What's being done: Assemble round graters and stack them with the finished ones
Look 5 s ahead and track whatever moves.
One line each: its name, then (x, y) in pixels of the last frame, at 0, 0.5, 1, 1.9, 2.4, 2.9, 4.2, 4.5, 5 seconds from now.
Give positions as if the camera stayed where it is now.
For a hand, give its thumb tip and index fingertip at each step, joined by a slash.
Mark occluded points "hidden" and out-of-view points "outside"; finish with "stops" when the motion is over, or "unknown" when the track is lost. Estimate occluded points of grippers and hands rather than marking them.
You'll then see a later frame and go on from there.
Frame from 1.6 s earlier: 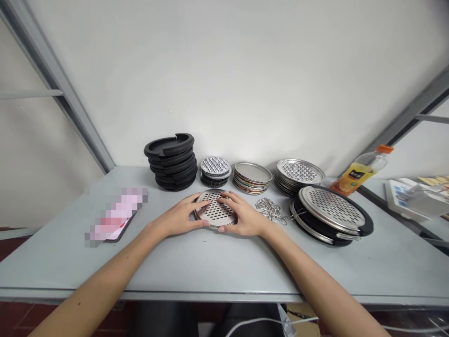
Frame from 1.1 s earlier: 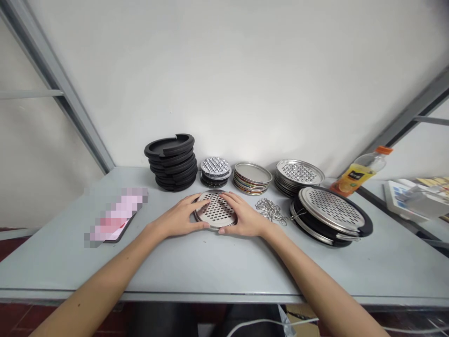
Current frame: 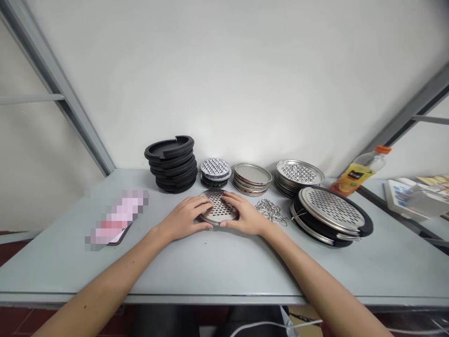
round perforated metal grater: (218, 207) (216, 202) (217, 204) (214, 195) (216, 204) (212, 194) (213, 196) (214, 195) (219, 200)
left hand: (211, 227)/(215, 205) (207, 212)/(209, 195) (203, 209)/(209, 200) (195, 192)/(198, 186) (207, 210)/(215, 195) (199, 195)/(200, 192) (203, 199)/(205, 193) (200, 195)/(201, 194) (210, 217)/(215, 200)
right hand: (220, 228)/(219, 197) (228, 207)/(225, 197) (228, 211)/(224, 199) (228, 203)/(224, 198) (225, 212)/(220, 201) (228, 202)/(226, 194) (227, 203)/(227, 189) (228, 202)/(225, 195) (229, 208)/(220, 199)

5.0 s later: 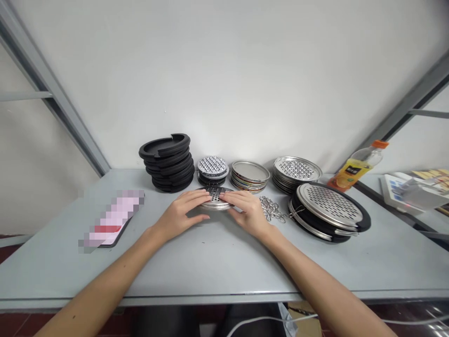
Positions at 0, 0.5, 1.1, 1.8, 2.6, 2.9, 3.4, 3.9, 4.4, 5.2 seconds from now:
round perforated metal grater: (216, 198) (212, 191) (211, 200) (211, 191) (214, 200) (214, 200) (214, 203) (215, 204) stops
left hand: (207, 216)/(212, 199) (196, 197)/(196, 186) (202, 209)/(205, 195) (197, 197)/(197, 189) (203, 209)/(206, 197) (205, 212)/(207, 201) (207, 220)/(210, 197) (208, 222)/(211, 201) (208, 220)/(211, 203) (209, 224)/(212, 213)
right hand: (227, 206)/(218, 198) (229, 197)/(227, 185) (227, 205)/(221, 195) (230, 195)/(228, 187) (227, 208)/(224, 201) (226, 212)/(220, 204) (219, 223)/(214, 207) (219, 228)/(213, 212) (220, 222)/(213, 213) (220, 228)/(215, 213)

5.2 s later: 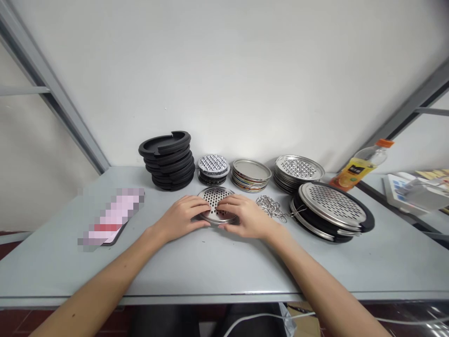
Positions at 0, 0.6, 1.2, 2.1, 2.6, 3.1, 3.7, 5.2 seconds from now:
round perforated metal grater: (217, 205) (218, 204) (229, 204) (229, 204) (229, 205) (235, 211) hidden (232, 193)
black plastic grater holder: (164, 143) (164, 143) (164, 143) (166, 144) (206, 151) (219, 197) (218, 207) (192, 212)
left hand: (209, 223)/(213, 212) (207, 220)/(206, 196) (210, 228)/(213, 202) (185, 150)/(181, 144) (203, 170)/(207, 160) (197, 215)/(208, 202) (201, 231)/(203, 211) (187, 232)/(194, 224)
right hand: (221, 227)/(215, 212) (221, 215)/(220, 208) (230, 201)/(230, 199) (228, 206)/(227, 201) (230, 206)/(228, 197) (236, 196)/(232, 176) (239, 194)/(239, 196) (232, 200)/(229, 191)

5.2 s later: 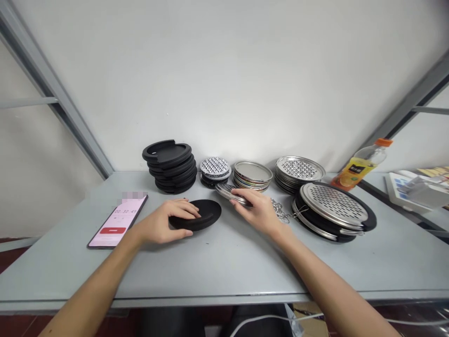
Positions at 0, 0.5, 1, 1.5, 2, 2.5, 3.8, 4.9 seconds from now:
round perforated metal grater: (234, 195) (229, 203) (228, 202) (227, 203) (225, 204) (220, 207) stops
black plastic grater holder: (196, 214) (208, 217) (209, 212) stops
left hand: (191, 234)/(198, 226) (196, 239)/(206, 218) (200, 234)/(204, 211) (200, 229)/(203, 205) (200, 229)/(203, 202) (201, 229)/(204, 204) (201, 232)/(204, 205) (199, 229)/(199, 195)
right hand: (234, 201)/(231, 193) (223, 219)/(217, 212) (221, 220)/(215, 214) (229, 205)/(229, 195) (228, 207)/(227, 197) (226, 211)/(223, 202) (225, 212)/(227, 194) (234, 229)/(227, 192)

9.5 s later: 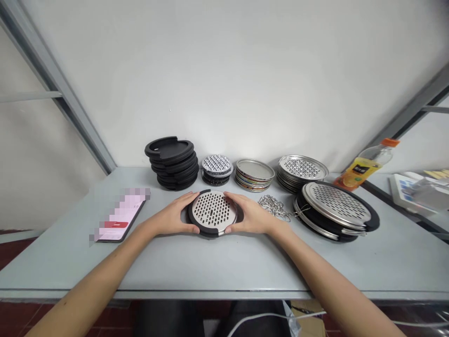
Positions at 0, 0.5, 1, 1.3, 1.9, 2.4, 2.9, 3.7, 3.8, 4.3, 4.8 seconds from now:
round perforated metal grater: (213, 212) (215, 208) (215, 208) (215, 209) (213, 205) (214, 197) (216, 190) (214, 205) stops
black plastic grater holder: (211, 213) (213, 210) (213, 210) (213, 211) (211, 208) (208, 200) (211, 195) (212, 207) stops
left hand: (199, 233)/(202, 192) (200, 225)/(201, 192) (201, 226)/(201, 188) (200, 227)/(202, 190) (201, 229)/(203, 194) (192, 202)/(199, 195) (198, 203)/(199, 196) (198, 227)/(202, 193) (200, 230)/(203, 195) stops
right hand: (227, 235)/(222, 193) (226, 231)/(223, 192) (226, 233)/(221, 193) (225, 232)/(221, 194) (223, 226)/(220, 192) (228, 205)/(225, 190) (233, 197)/(233, 186) (226, 222)/(216, 201) (226, 226)/(216, 202) (223, 238)/(217, 199) (225, 238)/(217, 200)

